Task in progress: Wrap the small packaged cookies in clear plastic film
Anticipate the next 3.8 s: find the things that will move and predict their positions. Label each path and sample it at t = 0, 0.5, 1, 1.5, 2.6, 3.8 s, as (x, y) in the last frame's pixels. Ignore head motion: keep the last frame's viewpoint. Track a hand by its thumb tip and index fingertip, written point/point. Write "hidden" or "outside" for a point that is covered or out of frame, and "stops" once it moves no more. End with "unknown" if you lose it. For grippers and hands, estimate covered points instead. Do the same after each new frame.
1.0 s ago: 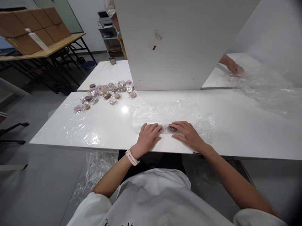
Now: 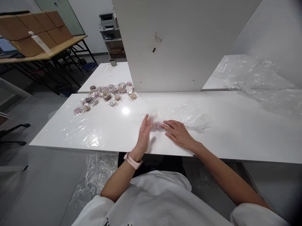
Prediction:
clear plastic film sheet: (171, 121) (179, 118) (182, 119) (162, 117) (164, 118) (227, 76)
pink and brown packaged cookie pair: (161, 126) (169, 125) (170, 125) (162, 125) (164, 120) (228, 77)
left hand: (153, 123)/(153, 114) (175, 140)/(173, 124) (175, 139)/(173, 124) (170, 135)/(171, 130) (159, 117)/(157, 113) (153, 105)/(155, 107)
right hand: (166, 132)/(161, 125) (200, 131)/(211, 124) (222, 123)/(223, 131) (167, 130)/(160, 124) (167, 125)/(166, 120) (222, 82)/(217, 84)

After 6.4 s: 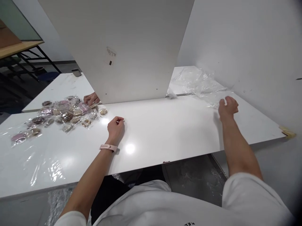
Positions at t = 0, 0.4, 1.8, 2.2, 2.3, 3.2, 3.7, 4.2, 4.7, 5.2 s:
clear plastic film sheet: hidden (153, 127) (137, 128) (135, 127) (138, 145) (143, 136) (139, 137) (147, 135) (147, 135) (150, 133)
tan and green packaged cookie pair: hidden hidden hidden hidden hidden (85, 128) (87, 125) (81, 126) (139, 141) (140, 144)
left hand: (121, 123)/(124, 121) (124, 121)/(126, 123) (79, 105)/(63, 87) (77, 126)/(75, 107) (96, 153)/(97, 137) (127, 146)/(125, 134) (101, 129)/(97, 119) (86, 124)/(89, 121) (144, 141)/(151, 134) (150, 169)/(150, 144)

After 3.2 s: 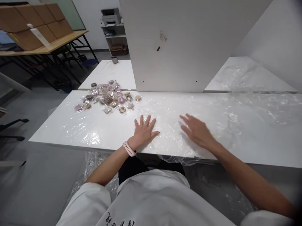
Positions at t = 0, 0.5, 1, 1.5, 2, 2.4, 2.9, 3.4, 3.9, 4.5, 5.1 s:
clear plastic film sheet: (177, 126) (170, 126) (180, 126) (180, 126) (181, 125) (177, 121) (176, 121) (186, 120) (184, 121) (184, 119) (173, 123)
tan and green packaged cookie pair: (126, 108) (125, 106) (120, 106) (173, 130) (176, 132) (168, 136) (166, 134) (179, 137) (178, 137) (176, 137) (177, 140)
left hand: (159, 132)/(157, 120) (135, 112)/(132, 103) (124, 105)/(126, 103) (176, 131)/(185, 125) (182, 157)/(184, 134) (177, 163)/(179, 145) (152, 124)/(152, 122) (183, 156)/(188, 130) (171, 161)/(187, 139) (171, 161)/(187, 139) (177, 146)/(172, 141)
right hand: (184, 122)/(183, 114) (172, 119)/(168, 114) (165, 154)/(159, 143) (170, 157)/(165, 149) (217, 158)/(210, 160) (169, 131)/(164, 133) (163, 136)/(160, 134) unknown

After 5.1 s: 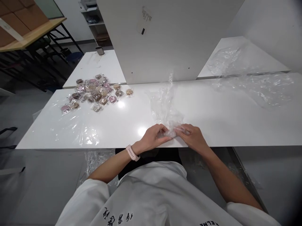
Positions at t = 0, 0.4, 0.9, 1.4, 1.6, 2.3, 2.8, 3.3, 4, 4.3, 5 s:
clear plastic film sheet: (167, 115) (165, 109) (163, 112) (161, 108) (161, 113) (161, 107) (157, 107) (160, 100) (187, 99) (234, 67) (205, 74)
tan and green packaged cookie pair: (170, 132) (167, 126) (165, 130) (163, 123) (162, 128) (157, 116) (157, 110) (160, 101) (188, 100) (234, 68) (205, 74)
clear plastic film sheet: hidden hidden hidden hidden hidden hidden hidden hidden (263, 81) (263, 81) (269, 87)
left hand: (170, 138)/(166, 134) (163, 124)/(164, 116) (163, 137)/(161, 127) (157, 121)/(155, 126) (155, 122)/(153, 130) (157, 114)/(154, 117) (153, 104)/(151, 100) (155, 94)/(155, 95) (179, 101)/(175, 94) (178, 103)/(178, 99) (178, 105)/(180, 103)
right hand: (174, 130)/(176, 133) (169, 120)/(172, 117) (172, 131)/(169, 128) (165, 124)/(164, 119) (168, 130)/(165, 125) (162, 122)/(159, 116) (160, 109)/(159, 105) (165, 90)/(164, 103) (187, 97)/(184, 95) (232, 68)/(243, 61) (224, 88)/(226, 83)

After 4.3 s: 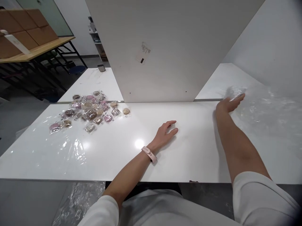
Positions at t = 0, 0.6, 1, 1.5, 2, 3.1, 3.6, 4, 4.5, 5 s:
clear plastic film sheet: (231, 95) (203, 98) (203, 98) hidden hidden hidden hidden hidden hidden hidden
tan and green packaged cookie pair: (231, 95) (203, 99) (203, 99) hidden hidden hidden hidden hidden hidden hidden
clear plastic film sheet: (267, 113) (271, 121) (233, 154) (228, 160) (165, 149) (195, 144) (197, 147) (179, 149) (175, 143) (169, 138)
clear plastic film sheet: hidden hidden (225, 139) (207, 138) (150, 139) (96, 146) (67, 150) stops
left hand: (177, 129)/(177, 123) (177, 130)/(179, 128) (176, 131)/(176, 126) (175, 125)/(177, 124) (121, 154)/(123, 149) unknown
right hand: (228, 94)/(239, 89) (223, 113)/(225, 108) (184, 171)/(183, 154) (227, 170)/(220, 156) (214, 123)/(220, 114) (241, 151)/(237, 140) (169, 148)/(166, 137) (152, 114)/(155, 108) (188, 135)/(189, 127) (180, 121)/(181, 115)

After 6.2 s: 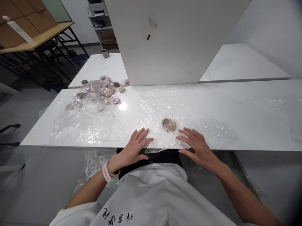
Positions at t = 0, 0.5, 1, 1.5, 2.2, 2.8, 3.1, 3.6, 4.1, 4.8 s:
clear plastic film sheet: (177, 119) (178, 116) (177, 114) (175, 117) (173, 111) (175, 108) (183, 109) (187, 108) (174, 109) (171, 116)
brown and tan packaged cookie pair: (169, 125) (173, 124) (172, 121) (168, 126) (166, 115) (167, 105) (172, 104) (175, 108) (173, 110) (170, 115)
left hand: (150, 156)/(155, 139) (172, 131)/(178, 122) (171, 121)/(168, 121) (163, 131)/(166, 124) (160, 118)/(166, 111) (160, 102)/(159, 99) (174, 107)/(174, 100) (171, 114)/(171, 112) (169, 113)/(174, 113) (171, 109)/(169, 114)
right hand: (181, 146)/(176, 139) (178, 118)/(180, 121) (180, 122)/(177, 122) (175, 131)/(172, 123) (169, 118)/(166, 112) (173, 103)/(172, 104) (174, 104)/(173, 107) (187, 102)/(185, 102) (179, 111)/(176, 102) (175, 111)/(172, 110)

